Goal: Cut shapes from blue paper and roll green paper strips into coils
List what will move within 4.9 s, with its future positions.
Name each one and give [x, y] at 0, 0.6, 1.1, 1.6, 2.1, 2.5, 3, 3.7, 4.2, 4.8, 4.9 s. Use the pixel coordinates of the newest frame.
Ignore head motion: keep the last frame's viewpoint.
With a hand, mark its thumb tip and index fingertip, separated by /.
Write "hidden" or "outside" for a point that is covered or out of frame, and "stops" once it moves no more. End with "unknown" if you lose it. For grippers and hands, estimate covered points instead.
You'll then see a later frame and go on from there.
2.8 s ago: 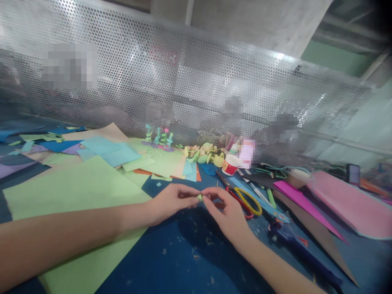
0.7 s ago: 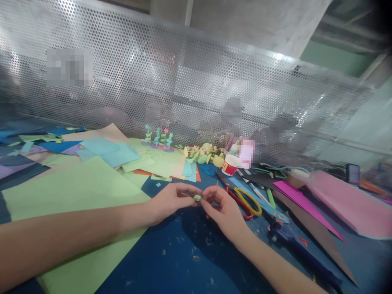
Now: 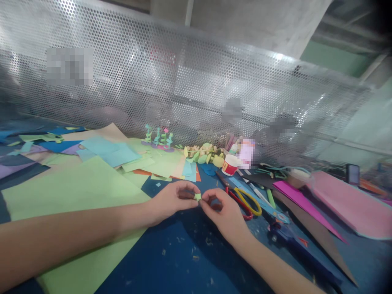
left hand: [199, 204]/[199, 195] [201, 210]/[201, 200] [196, 203]/[200, 196] [195, 205]/[200, 196] [199, 207]/[201, 198] [201, 202]/[201, 196] [199, 206]/[201, 202] [198, 203]/[201, 199] [202, 208]/[204, 202] [198, 202]/[199, 193] [199, 202]/[201, 197]
right hand: [202, 202]/[203, 201] [207, 210]/[205, 211] [205, 200]/[203, 197] [204, 204]/[202, 203] [207, 207]/[206, 206] [205, 203]/[204, 200] [206, 207]/[204, 207] [205, 202]/[203, 202] [209, 208]/[207, 209] [205, 202]/[203, 200] [206, 203]/[204, 201]

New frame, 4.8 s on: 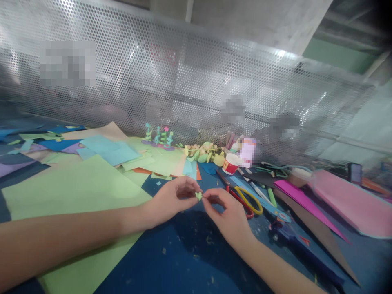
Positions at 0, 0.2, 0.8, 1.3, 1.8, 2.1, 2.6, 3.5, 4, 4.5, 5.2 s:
left hand: [199, 200]/[200, 192] [200, 201]/[202, 196] [200, 196]/[201, 196] [199, 199]/[200, 200] [203, 204]/[197, 193] [201, 199]/[198, 193] [202, 200]/[203, 196] [199, 201]/[200, 189] [201, 199]/[203, 190] [199, 193]/[198, 192] [161, 163]/[161, 165]
right hand: [206, 200]/[204, 199] [207, 202]/[205, 200] [206, 201]/[205, 200] [206, 201]/[205, 201] [207, 200]/[208, 201] [208, 197]/[206, 196] [206, 201]/[205, 201] [202, 198]/[203, 193] [203, 198]/[203, 193] [205, 194]/[203, 190] [192, 168]/[192, 168]

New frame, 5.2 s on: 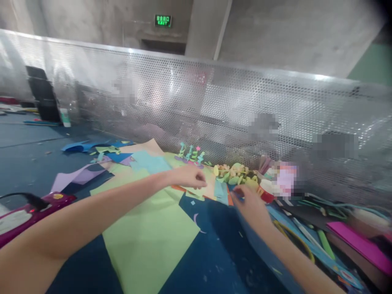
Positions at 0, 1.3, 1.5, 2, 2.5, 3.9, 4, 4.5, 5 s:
large light green paper sheet: [146, 220] [210, 192] [217, 191] [220, 224] [216, 225] [219, 223] stops
left hand: [206, 187]/[205, 188] [197, 172]/[198, 169] [199, 190]/[200, 187] [228, 277]/[225, 251] [213, 259]/[207, 257] [207, 242]/[210, 241] [207, 242]/[211, 241] [217, 267]/[247, 264] [241, 293]/[252, 268]
right hand: [231, 194]/[230, 193] [258, 196]/[267, 188] [236, 213]/[239, 202] [242, 283]/[222, 259] [247, 273]/[243, 268] [254, 258]/[266, 269] [254, 258]/[266, 269] [257, 260]/[268, 270] [256, 263]/[269, 273]

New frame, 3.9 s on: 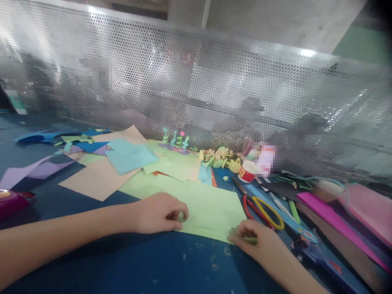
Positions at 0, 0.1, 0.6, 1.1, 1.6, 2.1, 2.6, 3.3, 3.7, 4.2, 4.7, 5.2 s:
large light green paper sheet: [196, 206] [195, 206] [194, 205] [195, 207] [196, 203] [198, 203] [198, 201] [196, 203] [195, 203] [195, 204] [195, 204] [195, 216]
left hand: [182, 226]/[186, 224] [182, 226]/[187, 224] [191, 248]/[220, 241] [212, 269]/[225, 244] [212, 263]/[225, 240] [213, 260]/[226, 237] [210, 258]/[220, 235] [175, 226]/[181, 228] [172, 228]/[180, 232] [170, 226]/[191, 234] [175, 224]/[193, 232] [170, 250]/[180, 250]
right hand: [230, 233]/[240, 241] [230, 234]/[240, 241] [231, 235]/[242, 242] [231, 238]/[242, 245] [243, 240]/[249, 236] [252, 230]/[251, 232] [232, 246]/[216, 234] [219, 255]/[204, 237] [215, 251]/[199, 237] [211, 251]/[198, 236] [237, 253]/[221, 243] [209, 262]/[190, 253]

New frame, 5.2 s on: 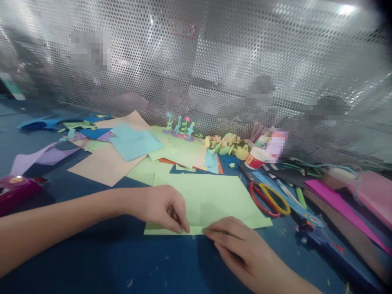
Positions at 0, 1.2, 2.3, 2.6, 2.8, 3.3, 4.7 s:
left hand: [182, 234]/[191, 233] [179, 233]/[187, 240] [156, 228]/[161, 232] [165, 234]/[163, 232] [164, 239]/[167, 230] [158, 237]/[169, 226] [139, 237]/[165, 236]
right hand: [220, 244]/[201, 237] [241, 240]/[232, 239] [194, 255]/[171, 237] [189, 255]/[168, 238] [189, 255]/[173, 244] [187, 257]/[165, 239] [228, 253]/[209, 239]

